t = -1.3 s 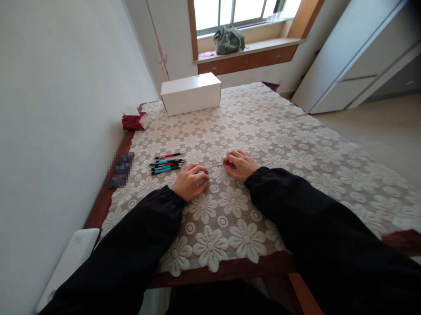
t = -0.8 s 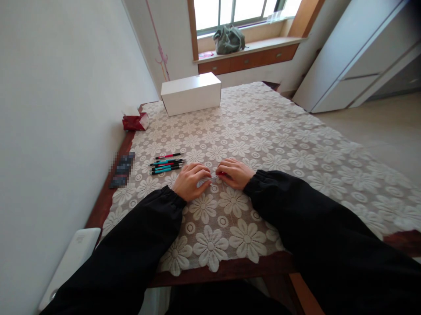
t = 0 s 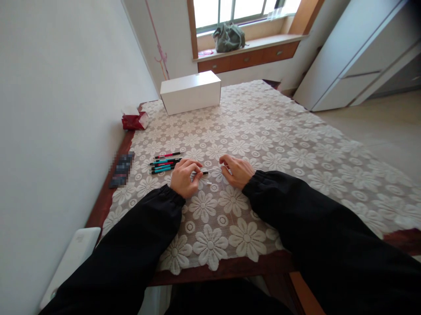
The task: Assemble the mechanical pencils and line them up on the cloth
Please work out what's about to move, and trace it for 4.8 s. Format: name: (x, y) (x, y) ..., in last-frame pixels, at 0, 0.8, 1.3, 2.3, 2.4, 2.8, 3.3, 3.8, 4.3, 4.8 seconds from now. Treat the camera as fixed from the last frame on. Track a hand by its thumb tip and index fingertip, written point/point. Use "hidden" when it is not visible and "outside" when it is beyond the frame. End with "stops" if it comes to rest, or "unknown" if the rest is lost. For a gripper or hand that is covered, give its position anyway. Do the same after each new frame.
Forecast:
thin white inner pencil tube: (212, 169) (212, 173) (210, 171) hidden hidden hidden (211, 178) stops
left hand: (201, 174)/(200, 177) (207, 176)/(205, 178) (202, 172)/(201, 174) (200, 170)/(199, 172) (201, 171)/(200, 173) (204, 178)/(203, 178) (164, 162)/(158, 159) (133, 164)/(110, 159) (152, 158)/(144, 150) (206, 181)/(204, 180)
right hand: (223, 168)/(219, 166) (219, 172)/(218, 173) (214, 177)/(220, 171) (224, 165)/(222, 165) (224, 164)/(221, 164) (219, 168)/(218, 169) (221, 164)/(218, 165) (220, 163)/(217, 164) (220, 166)/(217, 167) (225, 170)/(222, 171)

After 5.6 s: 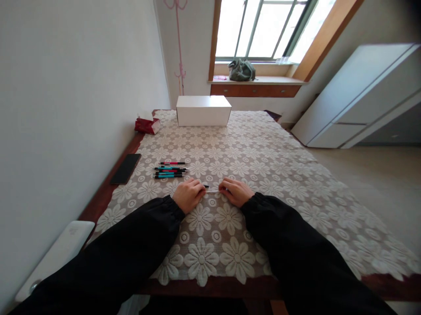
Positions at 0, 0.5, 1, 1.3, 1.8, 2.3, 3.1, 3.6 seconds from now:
red mechanical pencil: (223, 188) (221, 188) (226, 191) (223, 191) (217, 195) (212, 195) (211, 193) (210, 192)
thin white inner pencil tube: (212, 192) (213, 194) (207, 198) (206, 197) (202, 196) (196, 198) (200, 195) (200, 196)
left hand: (205, 193)/(204, 195) (208, 196)/(207, 196) (199, 199)/(202, 193) (195, 197)/(195, 195) (195, 195)/(196, 196) (193, 200)/(194, 196) (195, 195)/(198, 194) (196, 196)/(200, 197)
right hand: (222, 191)/(220, 193) (223, 195)/(215, 189) (226, 193)/(225, 192) (223, 194)/(221, 194) (216, 197)/(215, 197) (210, 199)/(210, 197) (213, 194)/(211, 196) (212, 194)/(209, 195)

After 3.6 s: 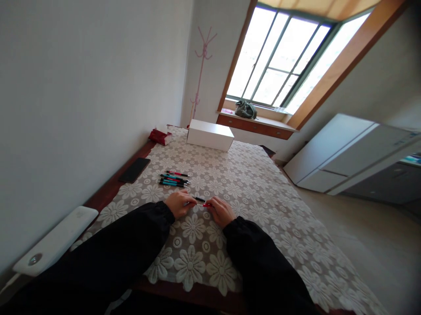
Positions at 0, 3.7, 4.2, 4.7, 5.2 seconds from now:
right hand: (208, 207)/(205, 207) (201, 209)/(206, 208) (200, 210)/(200, 207) (201, 211)/(201, 211) (205, 211)/(203, 212)

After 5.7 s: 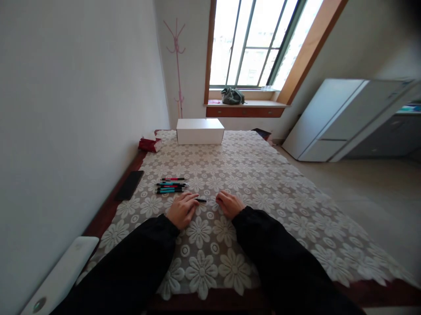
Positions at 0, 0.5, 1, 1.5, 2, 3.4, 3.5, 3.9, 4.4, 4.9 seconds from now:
red mechanical pencil: (218, 201) (218, 202) (214, 204) (213, 206) (212, 206) (209, 207) stops
right hand: (217, 200)/(216, 203) (217, 202)/(217, 204) (213, 205)/(213, 207) (212, 207)/(211, 208) (210, 207)/(209, 210) (209, 212)/(204, 206) (209, 211)/(205, 206) stops

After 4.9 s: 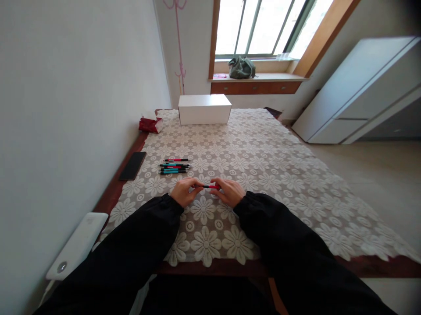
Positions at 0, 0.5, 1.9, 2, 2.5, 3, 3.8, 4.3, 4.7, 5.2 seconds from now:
red mechanical pencil: (213, 187) (215, 186) (212, 184) (212, 184) (210, 180) (211, 179) (210, 184) (235, 167) stops
black pencil grip section: (205, 186) (207, 186) (206, 184) (205, 184) (202, 180) (202, 181) (203, 186) (225, 168) stops
blue mechanical pencil: (172, 172) (172, 172) (172, 172) (172, 172) (172, 172) (172, 172) (172, 172) (172, 172) (173, 175) (182, 172)
left hand: (202, 189)/(203, 187) (202, 185)/(201, 184) (202, 184)/(201, 184) (201, 183)/(200, 187) (198, 182)/(199, 181) (199, 185)/(199, 182) (199, 189)/(198, 189) (181, 177)/(182, 170) (179, 177)/(181, 174) (189, 175)/(192, 171)
right hand: (212, 189)/(212, 187) (213, 188)/(213, 188) (213, 186)/(213, 187) (212, 186)/(212, 187) (215, 182)/(217, 178) (219, 178)/(218, 173) (218, 183)/(218, 181) (242, 169)/(239, 167) (240, 168)/(238, 162) (219, 181)/(216, 177)

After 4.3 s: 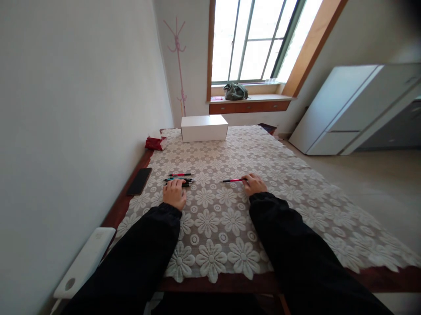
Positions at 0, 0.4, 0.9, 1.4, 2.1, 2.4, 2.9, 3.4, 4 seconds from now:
blue mechanical pencil: (180, 185) (178, 188) (188, 185) (211, 198) (212, 204) (210, 205) (211, 202) (212, 201) (208, 205)
left hand: (185, 191)/(186, 184) (183, 191)/(185, 188) (193, 188)/(196, 185) (207, 199)/(203, 197) (205, 204)/(204, 209) (204, 202)/(199, 212) (204, 201)/(203, 205) (206, 202)/(202, 209) (208, 205)/(207, 206)
right hand: (243, 182)/(240, 180) (240, 181)/(239, 175) (222, 193)/(218, 190) (215, 200)/(212, 203) (214, 205)/(217, 208) (213, 206)/(217, 207) (215, 204)/(215, 202) (214, 206)/(214, 206) (214, 206)/(213, 206)

